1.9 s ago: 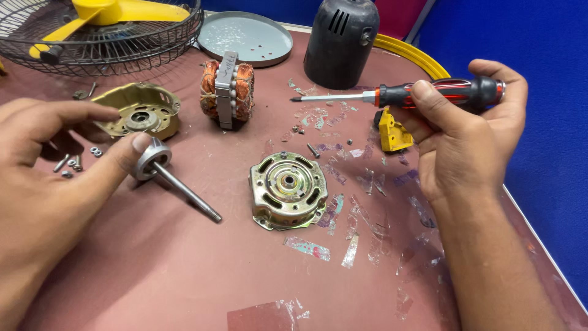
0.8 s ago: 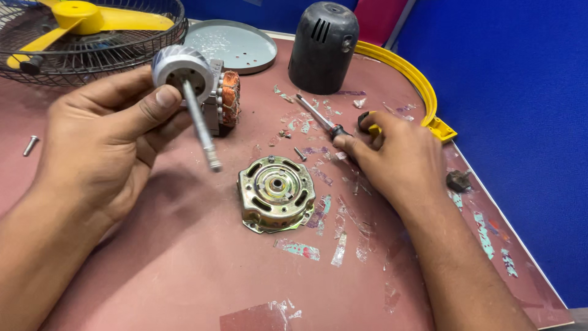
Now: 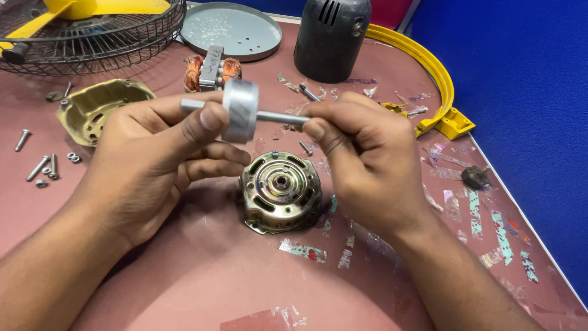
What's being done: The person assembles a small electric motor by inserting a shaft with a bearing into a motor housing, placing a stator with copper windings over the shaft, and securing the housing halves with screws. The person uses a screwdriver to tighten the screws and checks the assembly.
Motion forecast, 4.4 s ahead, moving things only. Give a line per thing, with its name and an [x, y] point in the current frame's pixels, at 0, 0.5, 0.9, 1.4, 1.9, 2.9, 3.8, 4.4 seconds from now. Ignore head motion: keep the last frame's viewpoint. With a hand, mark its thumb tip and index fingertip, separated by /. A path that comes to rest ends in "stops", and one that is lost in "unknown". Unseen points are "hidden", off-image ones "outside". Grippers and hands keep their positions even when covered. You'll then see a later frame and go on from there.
silver rotor with shaft: [243, 112] [238, 132] [239, 138] [233, 127] [235, 130] [275, 117] [266, 136] [292, 151]
left hand: [214, 108]/[238, 101] [227, 136]/[243, 109] [226, 146]/[242, 115] [234, 160]/[228, 94] [236, 167]/[233, 97] [224, 125]/[248, 124] [241, 140]/[258, 138] [256, 181]/[258, 137]
right hand: [308, 123]/[304, 117] [306, 128]/[305, 115] [311, 129]/[304, 112] [302, 137]/[303, 123] [299, 137]/[300, 119] [300, 133]/[287, 126] [301, 127]/[284, 147] [290, 171]/[284, 120]

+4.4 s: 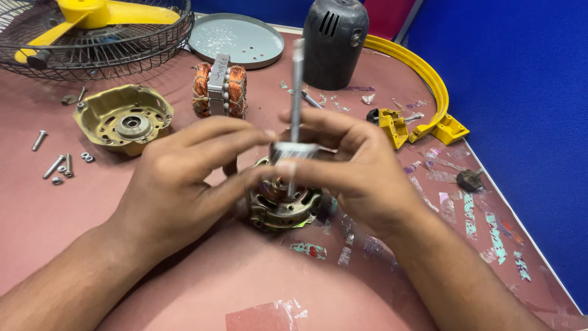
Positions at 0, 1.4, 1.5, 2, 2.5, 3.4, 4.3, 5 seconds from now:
silver rotor with shaft: [295, 150] [299, 133] [299, 135] [292, 151] [312, 141] [283, 146] [294, 157] [282, 160]
shiny silver-gold motor housing half: [283, 202] [254, 149] [256, 149] [266, 158] [272, 147] [238, 139] [243, 145] [252, 158]
left hand: [261, 177]/[264, 136] [209, 134]/[274, 127] [214, 145]/[271, 123] [256, 167]/[276, 135] [278, 180]/[264, 106] [248, 173]/[212, 74] [256, 178]/[209, 74] [248, 171]/[240, 111]
right hand: [292, 168]/[287, 122] [293, 167]/[318, 112] [295, 170]/[317, 120] [285, 178]/[298, 142] [297, 142]/[293, 135] [314, 154]/[310, 131] [296, 167]/[302, 159] [301, 167]/[306, 157]

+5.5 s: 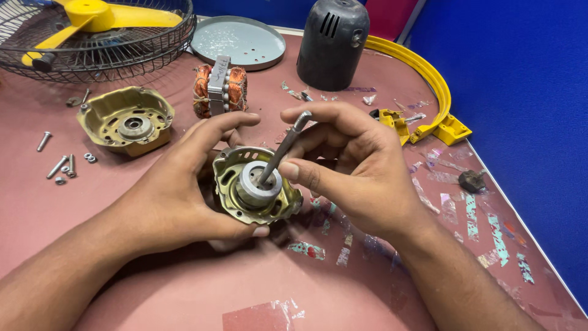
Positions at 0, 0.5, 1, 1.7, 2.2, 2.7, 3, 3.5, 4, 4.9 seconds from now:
silver rotor with shaft: [263, 180] [266, 178] [266, 178] [266, 178] [266, 178] [266, 178] [266, 178] [266, 178] [210, 164] [196, 155]
shiny silver-gold motor housing half: [255, 188] [259, 190] [259, 190] [259, 190] [259, 190] [259, 190] [259, 190] [252, 189] [199, 170] [176, 175]
dull brass motor housing half: [127, 120] [146, 110] [138, 75] [153, 75] [160, 76] [337, 6] [423, 75] [355, 101] [322, 147] [328, 154]
left hand: [255, 237]/[256, 122] [160, 150]/[151, 131] [71, 59]/[119, 59] [84, 61]/[134, 61] [90, 65]/[139, 59] [294, 44]/[302, 29] [375, 90]/[381, 60] [257, 248]/[244, 111] [210, 222]/[218, 110] [210, 124]/[212, 55]
right hand: [289, 169]/[291, 119] [357, 99]/[340, 79] [361, 91]/[340, 92] [356, 97]/[334, 102] [356, 97]/[333, 102] [425, 79]/[365, 45] [446, 54]/[364, 49] [347, 113]/[351, 86] [311, 187]/[340, 106] [300, 175]/[333, 109]

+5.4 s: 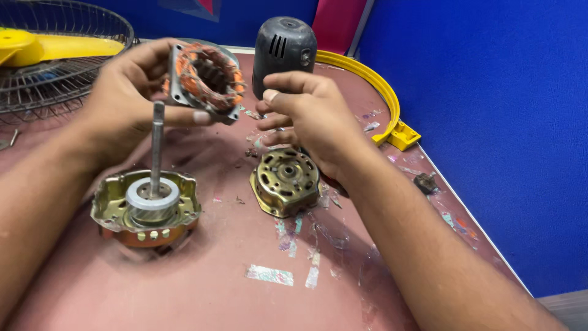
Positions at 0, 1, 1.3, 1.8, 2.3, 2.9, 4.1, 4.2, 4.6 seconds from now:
stator with copper windings: [206, 81] [278, 157] [273, 180] [243, 176] [212, 161] [257, 160] [121, 206] [138, 197] [142, 195]
left hand: [202, 122]/[205, 60] [264, 220]/[240, 108] [275, 238]/[228, 137] [247, 243]/[244, 166] [199, 199]/[208, 171] [181, 182]/[258, 181] [38, 200]/[166, 153] [53, 190]/[165, 154] [69, 185]/[163, 161]
right hand: [265, 95]/[261, 83] [356, 175]/[319, 153] [337, 186]/[315, 161] [307, 240]/[270, 158] [249, 205]/[227, 138] [253, 178]/[242, 125] [179, 275]/[164, 124] [166, 258]/[155, 119] [171, 252]/[159, 123]

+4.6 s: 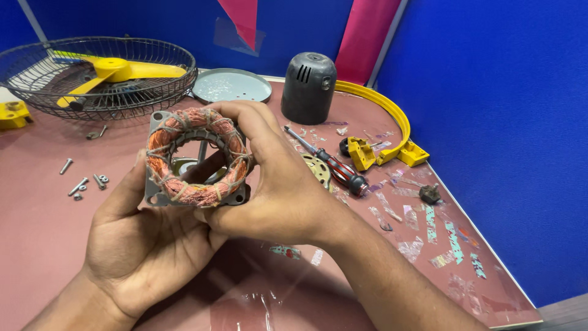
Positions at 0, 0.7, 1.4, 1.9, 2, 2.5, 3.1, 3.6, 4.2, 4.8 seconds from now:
silver rotor with shaft: [199, 163] [205, 143] [209, 132] [212, 127] [214, 127] [200, 120] stops
shiny silver-gold motor housing half: [186, 169] [172, 189] [208, 143] [222, 143] [225, 144] [210, 153] stops
stator with copper windings: [198, 158] [214, 140] [202, 132] [214, 136] [217, 135] [214, 141] [215, 141] [216, 144] [216, 100] [211, 73]
left hand: [143, 152]/[208, 143] [187, 214]/[163, 137] [224, 152]/[225, 116] [222, 162]/[217, 130] [219, 155]/[207, 110] [166, 117]/[205, 130] [172, 141]/[217, 135] [181, 148]/[212, 127] [173, 87]/[206, 97] [154, 47]/[184, 90]
right hand: [207, 210]/[212, 112] [226, 193]/[230, 94] [201, 181]/[209, 99] [211, 175]/[224, 102] [214, 176]/[223, 102] [205, 181]/[222, 102] [218, 176]/[225, 94] [218, 177]/[223, 98] [222, 144]/[247, 47] [211, 107]/[236, 37]

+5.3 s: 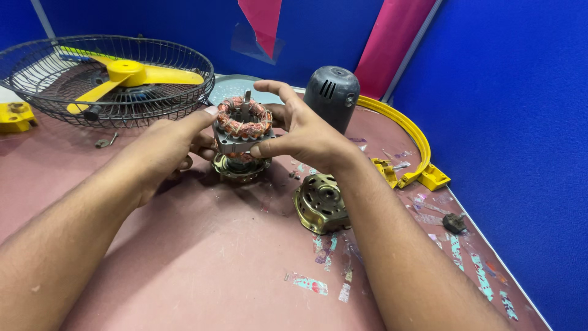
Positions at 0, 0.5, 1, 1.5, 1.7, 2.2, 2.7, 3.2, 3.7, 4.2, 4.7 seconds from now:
silver rotor with shaft: [242, 158] [242, 158] [242, 158] [242, 158] [242, 158] [242, 158] [239, 138] [240, 138] [239, 138] [236, 145] [233, 150]
shiny silver-gold motor housing half: [241, 168] [241, 168] [241, 168] [241, 168] [241, 168] [240, 177] [232, 168] [231, 168] [230, 168] [229, 180] [224, 189]
stator with copper windings: [244, 127] [244, 137] [241, 140] [239, 145] [238, 145] [237, 149] [233, 145] [235, 145] [236, 144] [233, 152] [231, 158]
left hand: [209, 111]/[216, 145] [218, 127]/[216, 165] [217, 139]/[198, 152] [219, 152]/[215, 139] [221, 158]/[204, 116] [212, 179]/[207, 114] [242, 187]/[203, 102] [240, 181]/[202, 107] [242, 183]/[209, 106] [203, 187]/[201, 148] [188, 151]/[185, 178]
right hand: [257, 157]/[255, 85] [261, 163]/[246, 101] [259, 168]/[243, 108] [262, 164]/[244, 103] [262, 170]/[243, 105] [284, 170]/[255, 111] [244, 171]/[267, 112] [246, 169]/[269, 111] [247, 177]/[270, 121] [268, 166]/[276, 120] [241, 194]/[261, 125]

